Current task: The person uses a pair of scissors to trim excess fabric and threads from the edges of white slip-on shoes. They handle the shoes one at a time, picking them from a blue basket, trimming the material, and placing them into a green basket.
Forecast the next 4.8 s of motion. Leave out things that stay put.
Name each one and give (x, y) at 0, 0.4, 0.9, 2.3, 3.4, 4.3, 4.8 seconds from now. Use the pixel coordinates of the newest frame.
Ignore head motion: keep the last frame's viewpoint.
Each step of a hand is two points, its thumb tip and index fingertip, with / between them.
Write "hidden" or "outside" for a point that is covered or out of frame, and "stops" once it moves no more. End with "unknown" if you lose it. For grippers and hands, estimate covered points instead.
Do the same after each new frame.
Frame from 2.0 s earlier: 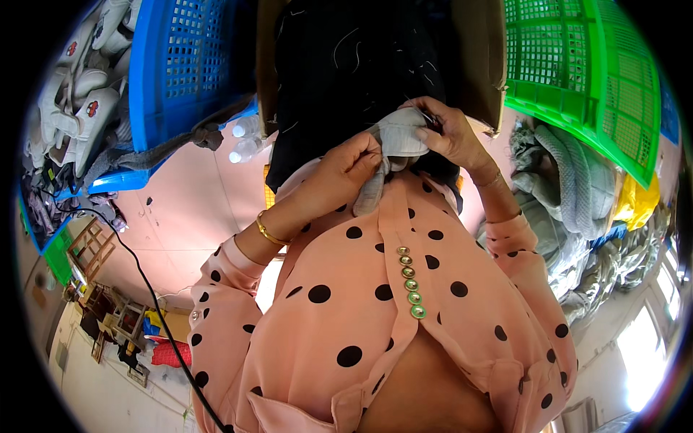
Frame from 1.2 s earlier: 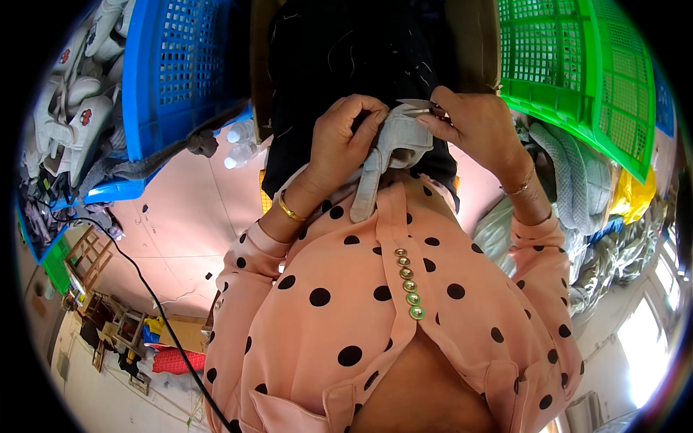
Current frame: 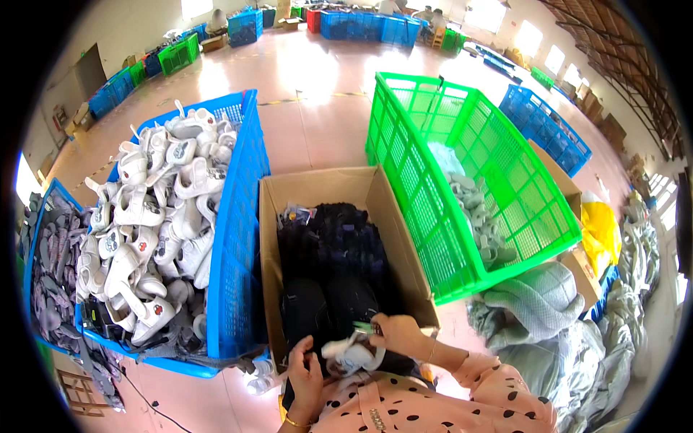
small white shoe with velcro strap: (353, 356) (354, 342) (359, 343) (353, 347) (355, 351) (353, 350) (350, 346)
left hand: (312, 355)/(310, 341) (343, 349)/(344, 343) (352, 327)/(351, 316) (352, 331)/(350, 329) (355, 338)/(358, 330) (355, 334)/(357, 331) (351, 323)/(350, 322)
right hand: (371, 338)/(378, 326) (374, 332)/(382, 326) (371, 329)/(377, 328) (387, 331)/(387, 334) stops

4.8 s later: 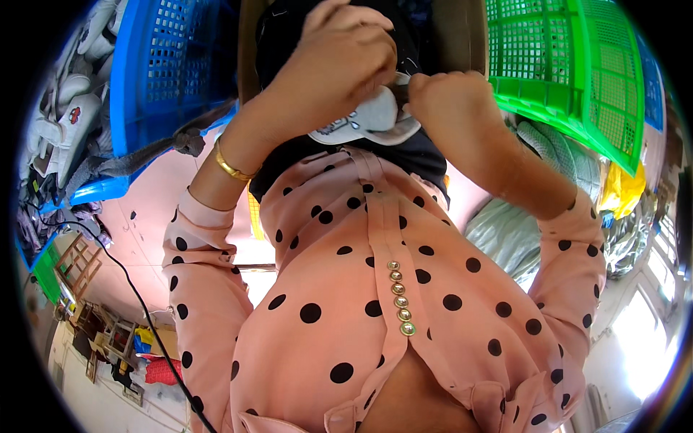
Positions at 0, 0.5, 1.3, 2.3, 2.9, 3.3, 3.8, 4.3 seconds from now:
small white shoe with velcro strap: (375, 114) (403, 123) (363, 114) (378, 124) (369, 148) stops
small red-handled scissors: (401, 93) (427, 128) (423, 99) (399, 93) (407, 105) (427, 96) (414, 111) (406, 106)
left hand: (391, 69)/(388, 67) (388, 117)/(389, 99) (349, 20)/(357, 9) (362, 150)/(366, 139) (364, 126)/(369, 113) (378, 115)/(376, 108) (376, 110)/(375, 107) (378, 111)/(381, 103)
right hand: (429, 105)/(436, 105) (398, 145)/(432, 113) (405, 110)/(422, 99) (405, 107)/(415, 104) (410, 116)/(414, 118) (420, 110)/(441, 109) (447, 120)/(447, 114) (447, 115)/(443, 115)

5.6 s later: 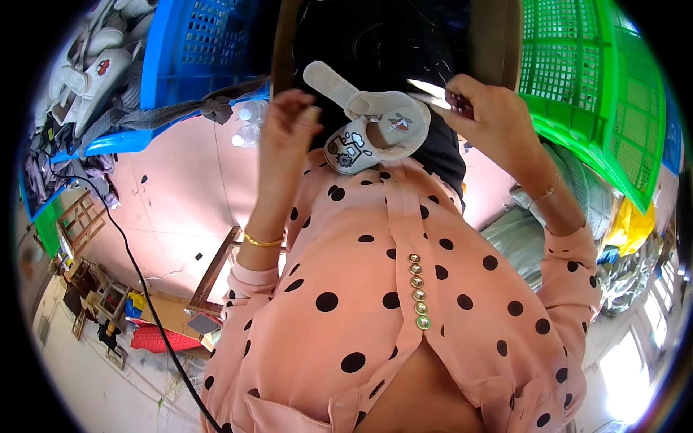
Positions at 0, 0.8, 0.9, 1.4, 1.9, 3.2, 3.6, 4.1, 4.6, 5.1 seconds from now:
small white shoe with velcro strap: (377, 130) (386, 183) (384, 182) (386, 189) (387, 190) (387, 171) (388, 173) (388, 178) stops
small red-handled scissors: (444, 99) (414, 136) (418, 142) (402, 149) (403, 151) (421, 106) (437, 119) (423, 123) (432, 116) (421, 118)
left hand: (308, 106)/(307, 96) (371, 162)/(374, 150) (369, 159)/(371, 150) (371, 162)/(373, 153) (372, 164)/(376, 155) (343, 95)/(346, 81) (374, 106)/(373, 109) (370, 113)/(366, 121) (365, 115)/(363, 126) (362, 117)/(366, 121)
right hand: (441, 109)/(453, 98) (396, 153)/(411, 131) (404, 166)/(433, 140) (398, 162)/(432, 151) (399, 168)/(436, 161) (402, 117)/(404, 128) (419, 133)/(442, 116) (410, 135)/(439, 122) (413, 129)/(437, 120) (417, 134)/(452, 127)

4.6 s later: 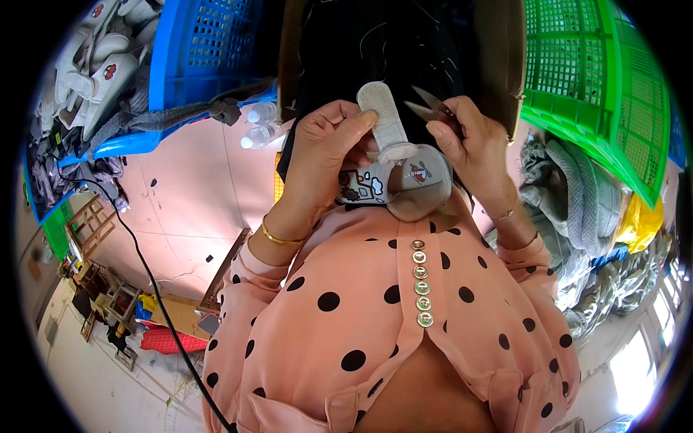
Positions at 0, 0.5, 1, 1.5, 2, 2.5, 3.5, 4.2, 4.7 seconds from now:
small white shoe with velcro strap: (394, 178) (395, 179) (395, 180) (397, 181) (396, 180) (399, 178) (407, 132) (416, 103) (418, 127)
small red-handled scissors: (439, 113) (427, 114) (429, 119) (432, 119) (428, 117) (413, 114) (453, 70) (480, 98) (469, 106)
left hand: (372, 113)/(370, 124) (369, 114)/(374, 119) (370, 118)/(384, 123) (379, 118)/(387, 119) (378, 118)/(385, 120) (385, 124)/(392, 127) (400, 104)/(402, 94) (440, 129)/(440, 118) (420, 89)/(424, 91)
right hand: (420, 126)/(443, 117) (424, 131)/(459, 124) (425, 133)/(458, 125) (428, 135)/(463, 127) (421, 136)/(451, 127) (411, 112)/(428, 82) (432, 86)/(422, 85) (457, 106)/(453, 80) (460, 120)/(488, 113)

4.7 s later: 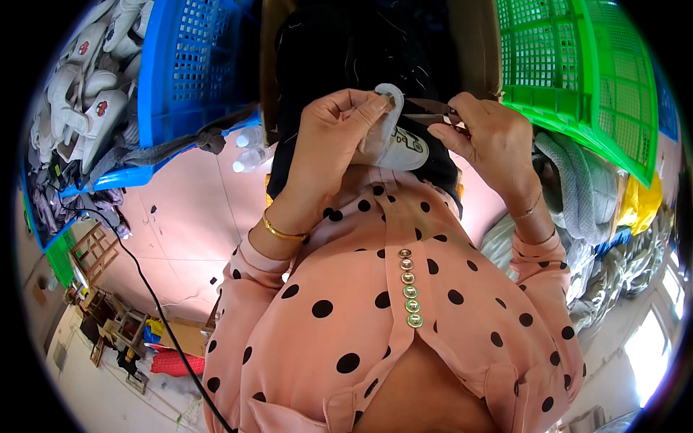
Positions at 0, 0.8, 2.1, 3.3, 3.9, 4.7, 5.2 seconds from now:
small white shoe with velcro strap: (388, 141) (387, 137) (379, 145) (374, 145) (382, 138) (386, 108) (384, 114)
small red-handled scissors: (437, 113) (426, 101) (418, 102) (398, 98) (417, 44) (423, 9) (424, 14)
left hand: (385, 103)/(391, 104) (389, 89)/(394, 96) (359, 92)/(362, 105) (363, 95)/(371, 100) (360, 88)/(368, 94) (374, 120)/(369, 100) (371, 110)/(371, 94)
right hand: (430, 127)/(458, 117) (433, 112)/(460, 107) (419, 117)/(451, 105) (390, 97)/(406, 78) (420, 61)/(429, 52) (403, 31)/(416, 57) (397, 29)/(408, 57)

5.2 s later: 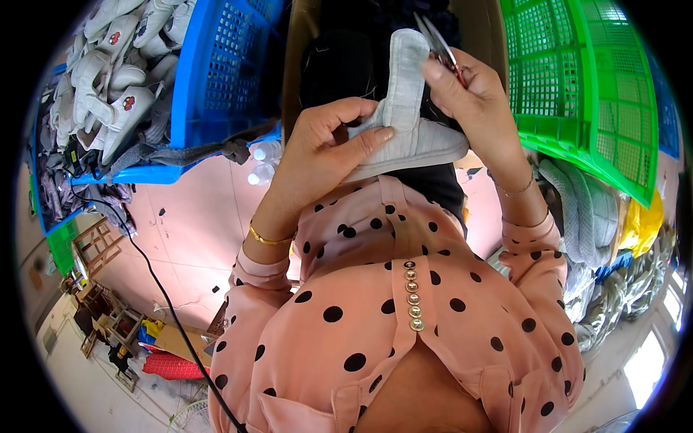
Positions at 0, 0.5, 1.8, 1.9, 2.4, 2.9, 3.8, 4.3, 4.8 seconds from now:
small white shoe with velcro strap: (403, 141) (406, 148) (400, 151) (400, 151) (409, 142) (424, 109) (393, 102) (401, 114) (400, 122)
small red-handled scissors: (443, 52) (431, 66) (433, 108) (433, 109) (440, 82) (487, 41) (485, 19) (466, 35) (467, 8)
left hand: (392, 136)/(392, 121) (388, 125)/(394, 112) (388, 126)/(391, 106) (389, 127)/(392, 107) (398, 125)/(403, 104) (396, 109)/(407, 77) (368, 92)/(377, 47) (366, 101)/(383, 34) (368, 109)/(389, 48)
right hand: (419, 65)/(426, 90) (407, 86)/(416, 107) (427, 124)/(465, 118) (427, 123)/(466, 120) (427, 96)/(458, 55) (443, 27)/(444, 12) (461, 17)/(483, 15) (445, 52)/(500, 54) (455, 17)/(488, 21)

